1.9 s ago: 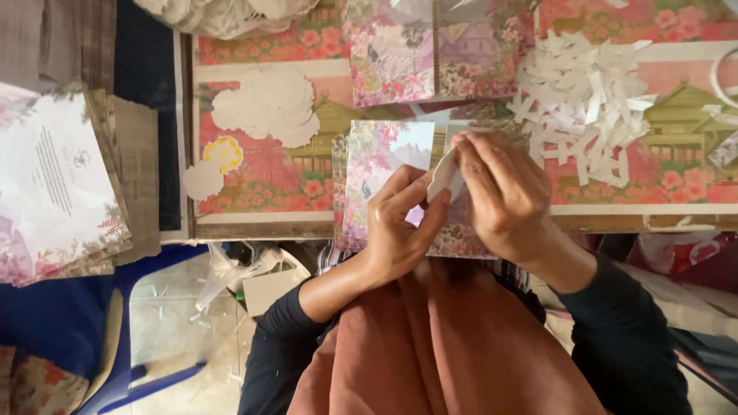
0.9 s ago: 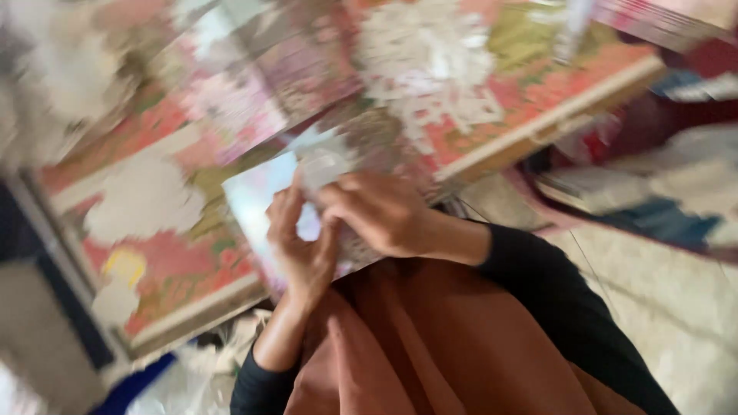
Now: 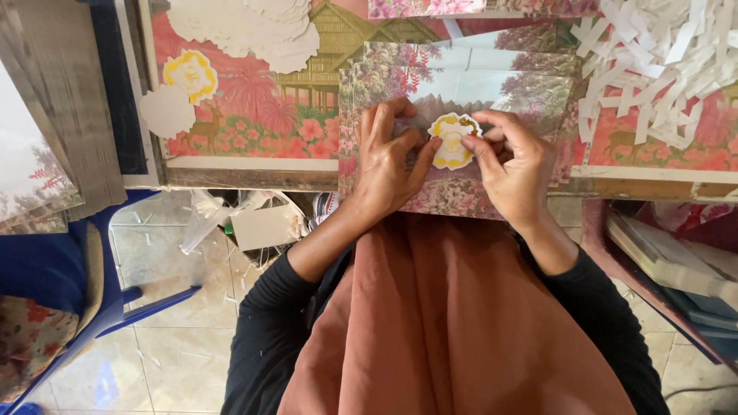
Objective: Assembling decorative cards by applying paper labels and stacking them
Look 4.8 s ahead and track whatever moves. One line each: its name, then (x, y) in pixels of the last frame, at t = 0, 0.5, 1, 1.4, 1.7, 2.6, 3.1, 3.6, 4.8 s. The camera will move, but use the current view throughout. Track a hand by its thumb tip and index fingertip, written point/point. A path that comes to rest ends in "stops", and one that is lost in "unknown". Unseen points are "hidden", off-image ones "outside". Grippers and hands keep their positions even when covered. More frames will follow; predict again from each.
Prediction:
white and gold monogram label: hidden hidden hidden outside (407, 45) (487, 113) (494, 112) (463, 150) (473, 125)
floral gatefold card: (484, 5) (484, 5) outside (499, 132) (470, 172) (470, 172) (470, 172) (461, 154) (475, 133)
left hand: (440, 139)/(416, 151) (438, 143)/(408, 158) (289, 1)/outside outside (388, 54)/(390, 41) (484, 125)/(477, 136) (481, 123)/(473, 98) (438, 149)/(426, 160) (449, 167)/(453, 119)
right hand: (466, 134)/(476, 118) (460, 127)/(478, 111) outside (532, 183)/(537, 176) (501, 165)/(523, 122) (514, 89)/(526, 87) (492, 143)/(545, 98) (481, 153)/(485, 128) unknown

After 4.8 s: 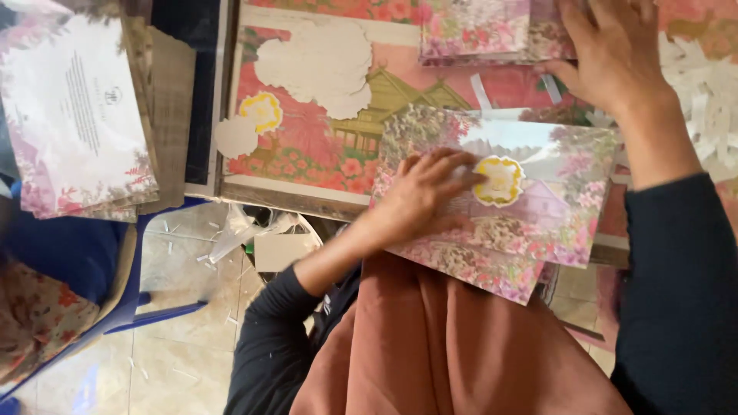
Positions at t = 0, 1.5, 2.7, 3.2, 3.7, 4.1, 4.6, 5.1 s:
white and gold monogram label: hidden (533, 175) (485, 187) (475, 189) (485, 185) (484, 194) hidden hidden
white and gold monogram label: hidden (328, 5) (328, 5) (328, 5) (328, 5) (318, 2) (414, 31) (574, 187)
floral gatefold card: hidden (504, 216) (484, 193) (478, 195) (489, 190) (489, 191) hidden hidden
floral gatefold card: hidden (580, 7) hidden hidden hidden (561, 33) (484, 201) (484, 201)
left hand: (472, 214)/(480, 173) (512, 185)/(530, 160) (465, 188)/(449, 196) (465, 190)/(439, 200) (472, 214)/(476, 175) (334, 23)/outside (410, 61)/(392, 39) (531, 198)/(540, 190)

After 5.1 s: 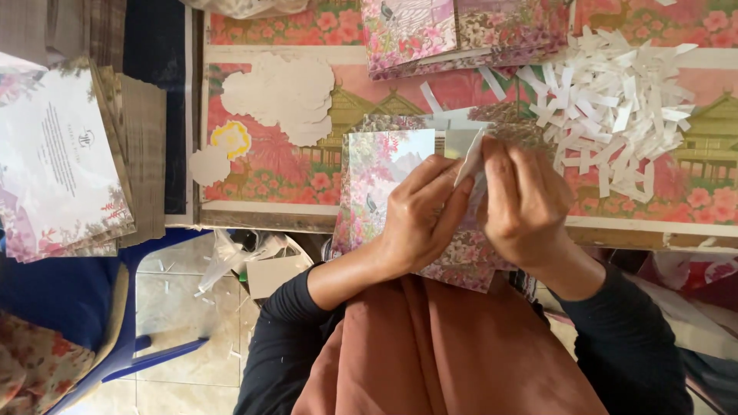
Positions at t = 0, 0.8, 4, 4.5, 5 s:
left hand: (470, 182)/(477, 174) (433, 184)/(428, 164) (439, 121)/(449, 127) (305, 66)/(292, 57) (306, 108)/(290, 55)
right hand: (476, 148)/(486, 140) (484, 186)/(499, 175) unknown

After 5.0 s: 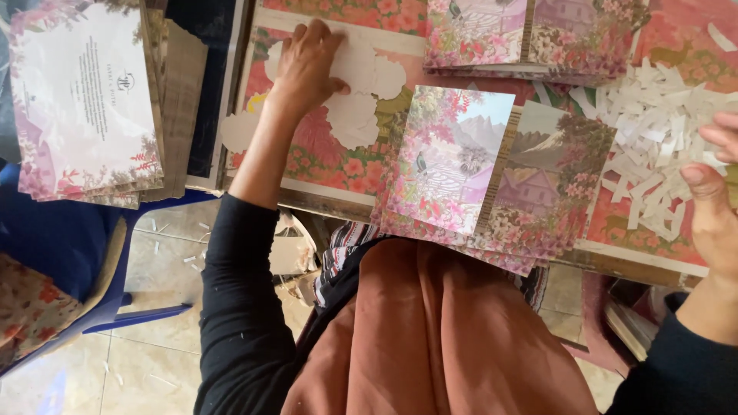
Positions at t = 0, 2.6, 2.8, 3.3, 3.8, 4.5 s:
white and gold monogram label: hidden (439, 99) (524, 141) (549, 186) (557, 168) (543, 156)
left hand: (345, 88)/(341, 30) (426, 109)/(430, 99) (497, 154)/(502, 146) (538, 205)/(551, 190) (537, 190)/(554, 173) (516, 174)/(529, 155)

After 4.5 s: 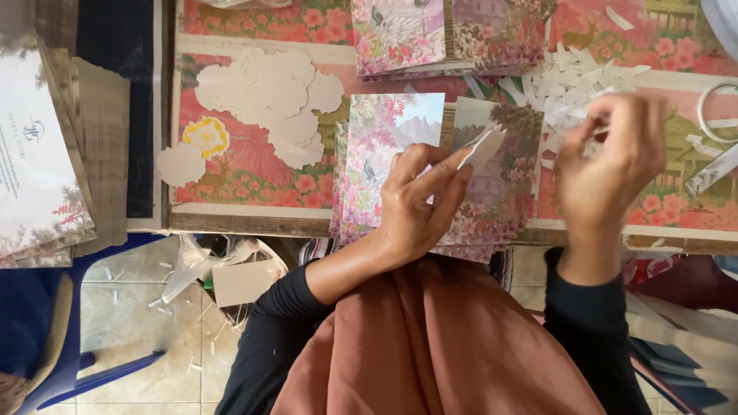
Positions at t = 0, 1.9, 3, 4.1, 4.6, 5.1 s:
white and gold monogram label: (483, 149) (435, 175) hidden hidden hidden hidden
white and gold monogram label: hidden hidden (424, 154) (465, 148) (430, 166) (425, 172)
floral gatefold card: (446, 165) (436, 178) hidden hidden hidden hidden
floral gatefold card: (447, 29) hidden (433, 177) (437, 166) (430, 172) (430, 175)
left hand: (462, 169)/(470, 149) (423, 176)/(404, 173) (416, 154)/(405, 144) (459, 173)/(447, 153) (411, 165)/(400, 174) (415, 168)/(396, 183)

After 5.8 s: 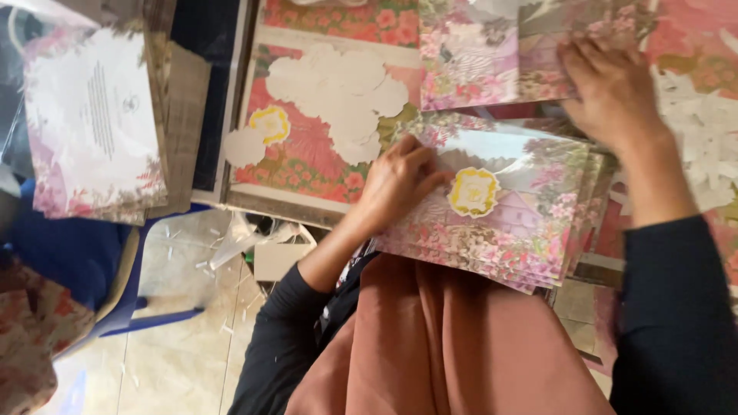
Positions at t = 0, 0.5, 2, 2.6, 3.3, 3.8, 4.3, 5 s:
white and gold monogram label: hidden hidden (530, 191) (529, 182) (486, 194) (481, 194) (481, 195) hidden
floral gatefold card: (520, 48) (481, 194) (486, 199) (486, 199) (486, 199) (483, 198) (485, 199) hidden
floral gatefold card: hidden (528, 49) (528, 49) (528, 49) hidden hidden hidden (484, 195)
left hand: (447, 174)/(427, 172) (353, 85)/(359, 39) (524, 210)/(531, 202) (521, 220)/(513, 182) (472, 187)/(452, 198) (469, 189)/(448, 200) (471, 190)/(453, 179) (401, 99)/(369, 68)
right hand: (557, 82)/(559, 45) (521, 237)/(524, 205) (538, 176)/(539, 178) (524, 204)/(541, 193) (501, 196)/(513, 179) (494, 190)/(500, 176) unknown

